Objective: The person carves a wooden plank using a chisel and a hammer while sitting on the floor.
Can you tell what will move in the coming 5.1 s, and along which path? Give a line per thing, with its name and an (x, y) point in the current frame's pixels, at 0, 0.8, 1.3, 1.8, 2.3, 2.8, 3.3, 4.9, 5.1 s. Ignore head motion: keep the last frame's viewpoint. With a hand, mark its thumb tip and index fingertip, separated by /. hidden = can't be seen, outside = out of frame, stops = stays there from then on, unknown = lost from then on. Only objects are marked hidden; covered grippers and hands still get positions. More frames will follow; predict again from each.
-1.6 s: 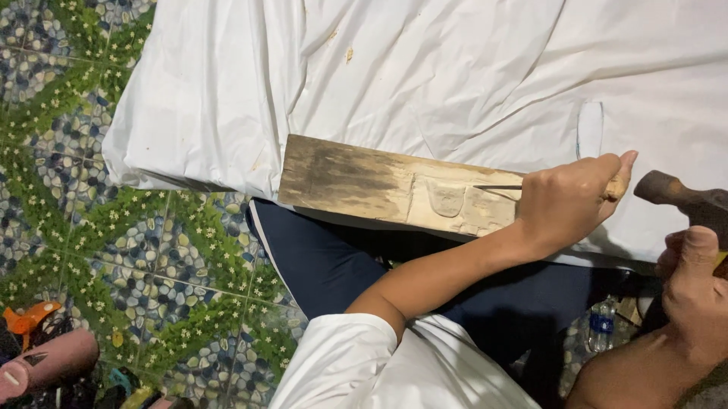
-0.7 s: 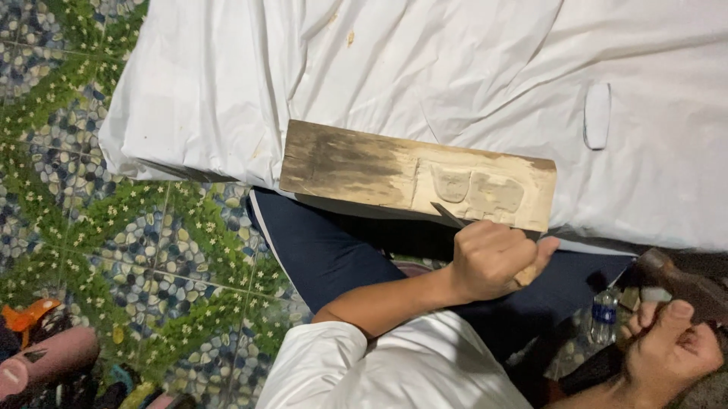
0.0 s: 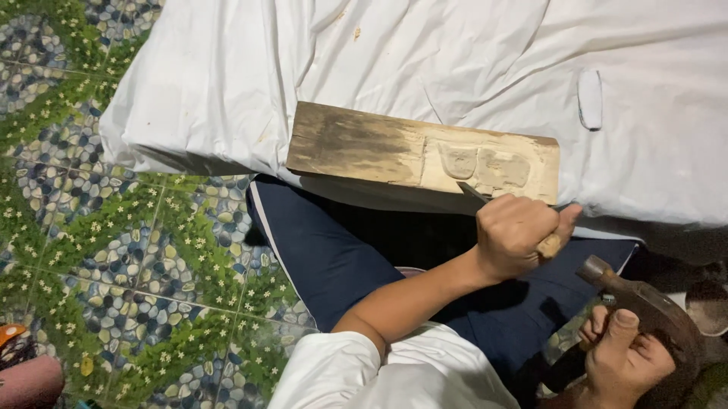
wooden-handled chisel: (506, 215) (495, 231) (500, 225) (499, 223) (497, 220) (499, 220) (503, 218) (501, 210) (501, 210)
claw hammer with yellow and black handle: (643, 327) (569, 324) (562, 326) (568, 332) (566, 329) (567, 300) (587, 318) hidden (569, 308)
left hand: (574, 210)/(533, 243) (554, 243)/(515, 260) (557, 234)/(518, 255) (557, 225)/(517, 251) (553, 223)/(514, 250) (556, 220)/(517, 247) (558, 217)/(519, 245) (561, 211)/(526, 238) (561, 210)/(523, 237)
right hand: (620, 303)/(611, 350) (548, 307)/(543, 312) (539, 316)/(549, 298) (546, 318)/(549, 298) (540, 314)/(556, 297) (547, 290)/(538, 292) (581, 332)/(543, 300) unknown

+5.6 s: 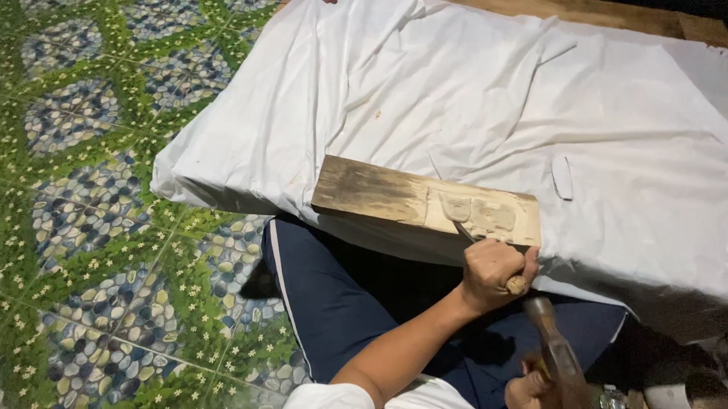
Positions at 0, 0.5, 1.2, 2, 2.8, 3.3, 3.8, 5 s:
wooden-handled chisel: (485, 252) (482, 249) (480, 246) (480, 248) (482, 247) (490, 245) (491, 240) (491, 239)
claw hammer with yellow and black handle: (555, 361) (553, 358) (559, 356) (560, 360) (569, 369) (575, 359) (577, 350) (584, 353)
left hand: (536, 249)/(507, 277) (534, 247)/(505, 274) (531, 244)/(505, 271) (532, 250)/(506, 275) (538, 247)/(512, 271) (547, 242)/(523, 268) (547, 235)/(525, 263) (546, 228)/(523, 259)
right hand: (538, 374)/(552, 355) (537, 363)/(529, 349) (543, 365)/(523, 359) (540, 365)/(522, 371) (549, 369)/(531, 369) (568, 370)/(539, 368) (575, 362)/(541, 357) (573, 358)/(537, 351)

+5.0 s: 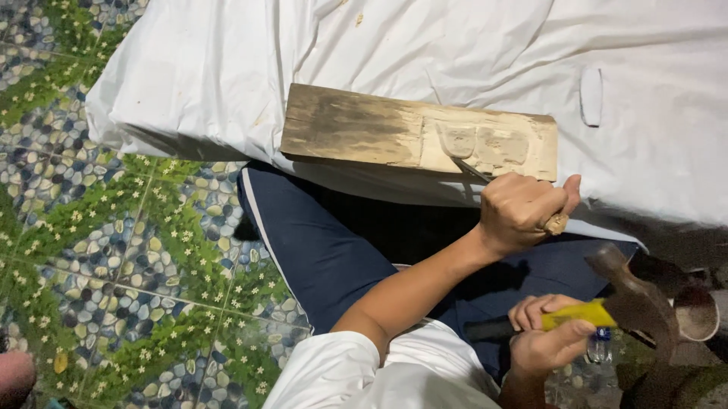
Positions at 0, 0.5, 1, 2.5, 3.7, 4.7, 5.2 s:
wooden-handled chisel: (503, 191) (498, 190) (498, 187) (486, 189) (467, 189) (463, 194) (459, 188)
claw hammer with yellow and black handle: (597, 312) (576, 301) (570, 292) (584, 332) (550, 332) (529, 326) (534, 330)
left hand: (575, 178)/(541, 216) (570, 179)/(537, 217) (570, 177)/(539, 213) (552, 181)/(522, 217) (529, 193)/(490, 224) (516, 197)/(487, 233) (509, 194)/(481, 228)
right hand: (585, 320)/(542, 306) (571, 310)/(532, 299) (562, 305)/(527, 295) (562, 308)/(553, 303) (535, 318)/(533, 317) (532, 323)/(533, 334) (535, 319)/(536, 329)

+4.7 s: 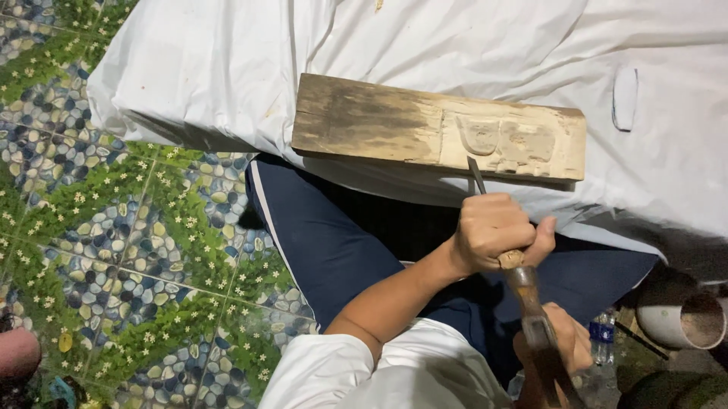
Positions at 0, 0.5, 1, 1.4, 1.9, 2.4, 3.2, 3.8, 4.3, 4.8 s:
wooden-handled chisel: (489, 208) (485, 201) (483, 201) (484, 200) (479, 198) stops
claw hammer with yellow and black handle: (539, 336) (545, 340) (539, 337) (544, 342) (537, 341) (527, 330) (521, 323) (522, 328) (519, 322) (519, 320)
left hand: (549, 216)/(513, 251) (541, 212)/(506, 244) (539, 209)/(507, 243) (540, 209)/(507, 241) (535, 209)/(502, 241) (535, 209)/(501, 240) (532, 205)/(500, 239) (532, 205)/(500, 239) (535, 204)/(495, 237) (533, 205)/(495, 235)
right hand: (543, 333)/(543, 344) (546, 329)/(547, 339) (538, 324)/(539, 333) (537, 317)/(539, 325) (531, 316)/(533, 324) (528, 313)/(531, 319) (528, 314)/(531, 317) (525, 310)/(527, 312) (551, 304)/(549, 310) (523, 303)/(535, 305)

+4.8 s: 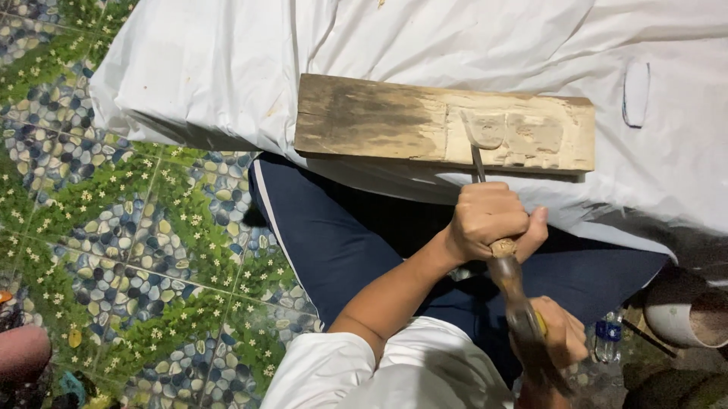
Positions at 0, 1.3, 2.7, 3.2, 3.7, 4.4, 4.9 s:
claw hammer with yellow and black handle: (527, 323) (524, 331) (495, 318) stops
right hand: (530, 305)/(543, 308) (520, 300)/(544, 307) (507, 335)/(502, 295) (511, 334)/(505, 298) (510, 332)/(502, 294) (510, 332)/(501, 299) (507, 322)/(502, 298)

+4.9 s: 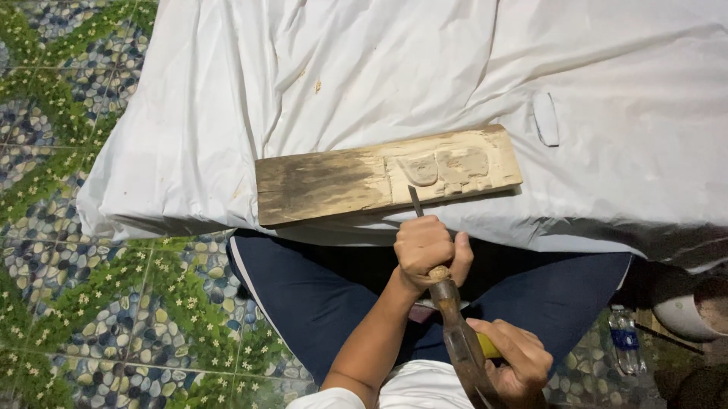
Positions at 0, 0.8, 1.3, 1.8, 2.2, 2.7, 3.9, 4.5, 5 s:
wooden-handled chisel: (424, 229) (426, 232) (423, 227) (418, 224) (416, 223) (415, 223) (412, 222) (407, 219) (407, 220)
claw hammer with yellow and black handle: (471, 347) (472, 349) (472, 347) (467, 343) (464, 344) (461, 350) (455, 339) stops
left hand: (465, 231)/(438, 266) (461, 231)/(438, 269) (458, 227)/(436, 263) (453, 230)/(429, 260) (449, 229)/(424, 258) (448, 230)/(424, 258) (437, 223)/(424, 262) (429, 221)/(416, 261) (427, 219)/(419, 257)
right hand: (478, 350)/(473, 326) (468, 339)/(470, 327) (481, 351)/(472, 327) (469, 346)/(468, 326) (484, 346)/(465, 323) (464, 345)/(461, 325) (467, 341)/(456, 322) stops

